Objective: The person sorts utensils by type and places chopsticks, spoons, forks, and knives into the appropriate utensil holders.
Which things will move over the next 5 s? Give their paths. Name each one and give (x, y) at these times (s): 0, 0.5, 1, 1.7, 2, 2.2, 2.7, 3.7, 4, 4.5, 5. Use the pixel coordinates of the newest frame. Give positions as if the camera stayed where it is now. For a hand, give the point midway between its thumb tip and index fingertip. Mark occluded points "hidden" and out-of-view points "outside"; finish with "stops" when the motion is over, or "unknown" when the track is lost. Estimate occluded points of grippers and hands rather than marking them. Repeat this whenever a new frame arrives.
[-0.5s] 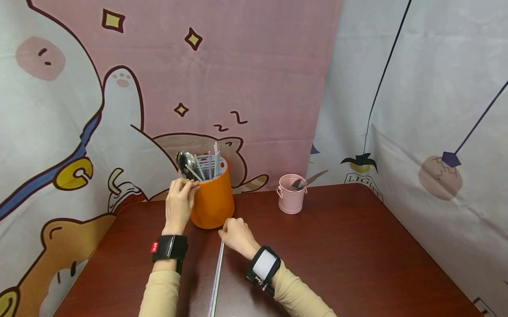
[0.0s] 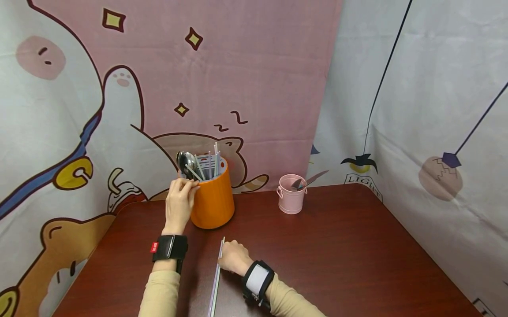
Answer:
pale green chopstick: (218, 278) (219, 278) (222, 275) (225, 237) (231, 199) (239, 175) (233, 157) (219, 162) (214, 161) (208, 163) (208, 163)
left hand: (194, 185) (194, 185) (194, 185) (195, 185) (194, 185) (194, 185) (194, 185) (194, 185) (194, 185) (194, 185) (195, 200)
right hand: (222, 266) (218, 270) (221, 264) (226, 225) (233, 191) (240, 170) (233, 153) (213, 164) (210, 167) (213, 179) (215, 179)

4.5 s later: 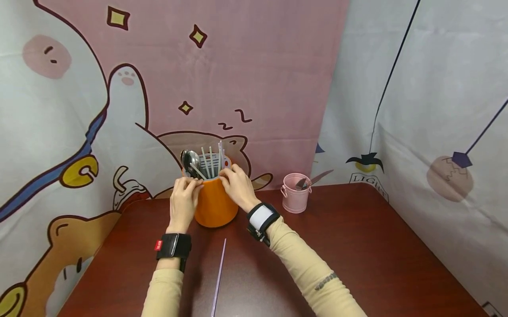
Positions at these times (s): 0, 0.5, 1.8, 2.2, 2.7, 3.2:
lavender chopstick: (219, 279) (219, 279) (215, 262) (206, 201) (189, 141) (195, 148)
left hand: (198, 184) (199, 199) (213, 252) (201, 194) (188, 143) (195, 148)

